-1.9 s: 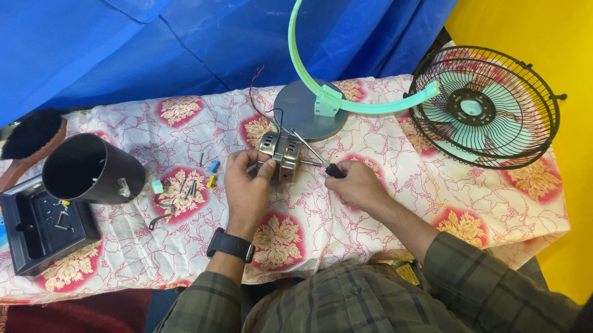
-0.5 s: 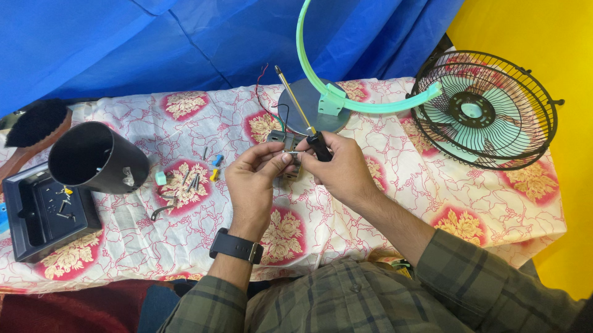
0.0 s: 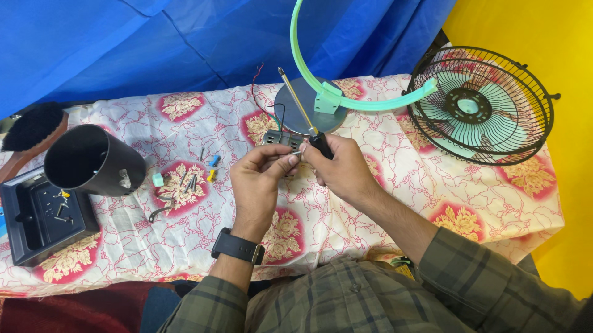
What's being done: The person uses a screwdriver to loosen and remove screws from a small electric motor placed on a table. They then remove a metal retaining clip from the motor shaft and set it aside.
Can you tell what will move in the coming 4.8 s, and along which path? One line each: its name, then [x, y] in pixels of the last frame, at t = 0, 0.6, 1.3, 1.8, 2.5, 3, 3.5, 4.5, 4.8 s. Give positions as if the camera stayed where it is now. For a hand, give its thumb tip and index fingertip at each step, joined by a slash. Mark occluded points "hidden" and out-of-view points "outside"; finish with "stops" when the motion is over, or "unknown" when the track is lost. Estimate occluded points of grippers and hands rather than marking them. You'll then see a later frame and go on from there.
black-handled screwdriver: [309, 123] [316, 121] [317, 121] [321, 118] [318, 120] [321, 118] [317, 122] [313, 128] [316, 130]
left hand: [291, 158]/[289, 149] [300, 160]/[299, 155] [301, 159]/[299, 154] [302, 156]/[300, 152] [302, 157]/[301, 151] [302, 157]/[300, 152] [303, 156]/[302, 151] [187, 161]/[184, 159] [189, 155]/[185, 152]
right hand: [302, 148]/[305, 159] [308, 147]/[311, 152] [310, 153]/[312, 147] [311, 144]/[317, 154] [313, 145]/[318, 156] [312, 153]/[314, 147] [312, 146]/[320, 159] [306, 151]/[315, 162] [309, 153]/[320, 164]

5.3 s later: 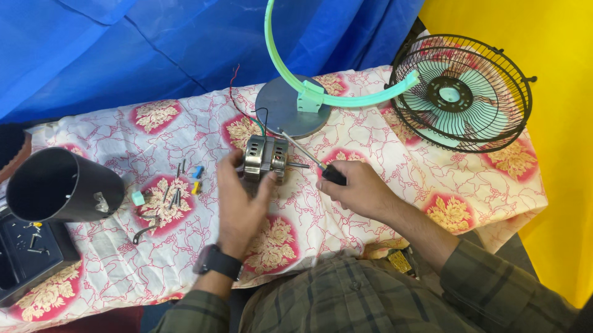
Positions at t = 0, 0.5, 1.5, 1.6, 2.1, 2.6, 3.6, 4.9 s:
black-handled screwdriver: [318, 164] [323, 176] [313, 180] [310, 181] [307, 183] [307, 183] [315, 174] [322, 162]
small metal electric motor: [266, 157] [276, 160] [271, 147] stops
left hand: [269, 177]/[236, 152] [287, 182]/[242, 156] [278, 162]/[240, 145] [276, 165]/[240, 147] [275, 169]/[250, 152] [276, 169]/[248, 149] [279, 168]/[251, 150] [280, 166]/[250, 154]
right hand: [320, 185]/[329, 189] [326, 197]/[341, 199] [323, 198]/[328, 184] [321, 199]/[326, 187] [315, 197]/[317, 197] [314, 195]/[313, 195] [335, 177]/[328, 163] [366, 163]/[360, 157]

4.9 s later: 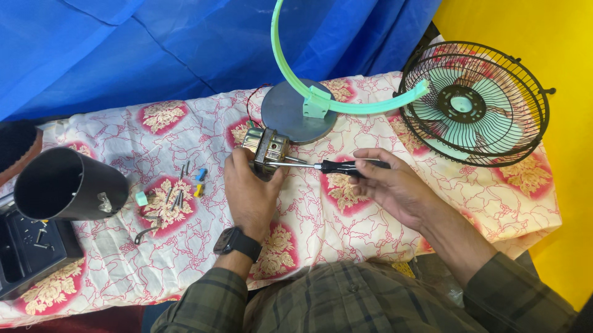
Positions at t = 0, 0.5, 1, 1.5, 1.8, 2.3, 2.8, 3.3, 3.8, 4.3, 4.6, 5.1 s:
right hand: [368, 169]/[362, 163] [375, 159]/[361, 172] [373, 155]/[359, 167] [371, 158]/[362, 163] [379, 181]/[374, 171] [371, 172]/[366, 173] [360, 168]/[355, 175] [369, 152]/[351, 175] [360, 160]/[353, 180] [367, 151]/[360, 175] [367, 166]/[362, 167] [374, 157]/[364, 172]

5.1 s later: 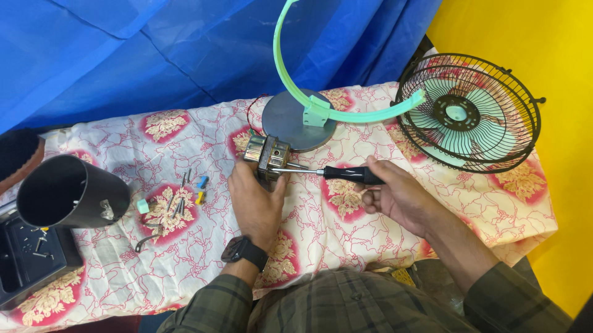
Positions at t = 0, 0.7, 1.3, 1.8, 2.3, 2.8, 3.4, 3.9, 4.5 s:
right hand: [373, 160]/[364, 175] [367, 181]/[365, 169] [358, 164]/[349, 178] [354, 173]/[351, 176] [359, 174]/[354, 174] [367, 184]/[365, 172] [363, 170]/[354, 179] [363, 160]/[347, 176] [361, 179]/[359, 164]

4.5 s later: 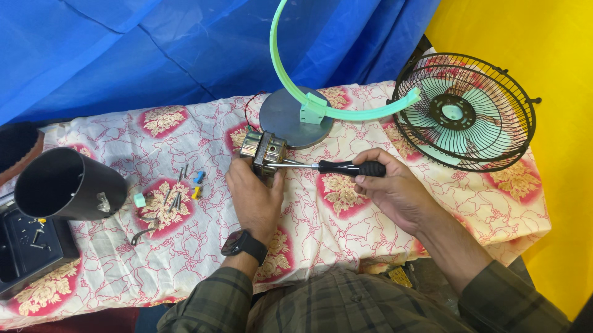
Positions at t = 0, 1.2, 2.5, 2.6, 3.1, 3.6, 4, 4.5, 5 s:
left hand: [281, 172]/[252, 161] [282, 172]/[251, 158] [279, 169]/[243, 154] [279, 170]/[242, 155] [246, 160]/[243, 159] [247, 155]/[243, 161] stops
right hand: [359, 177]/[357, 163] [360, 178]/[357, 166] [356, 174]/[353, 168] [355, 178]/[353, 161] [360, 162]/[353, 167] [356, 166]/[352, 161] [358, 168]/[354, 162] [362, 176]/[362, 163] [361, 178]/[360, 168]

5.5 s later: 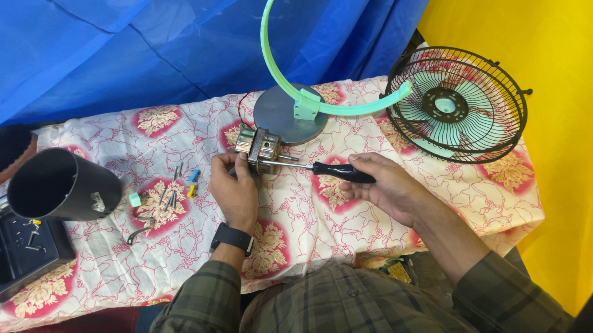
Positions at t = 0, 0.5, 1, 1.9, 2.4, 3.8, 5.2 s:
right hand: [357, 162]/[351, 165] [355, 162]/[342, 185] [350, 165]/[348, 166] [356, 178]/[351, 162] [359, 175]/[359, 155] [354, 161]/[344, 168] [349, 184]/[344, 170]

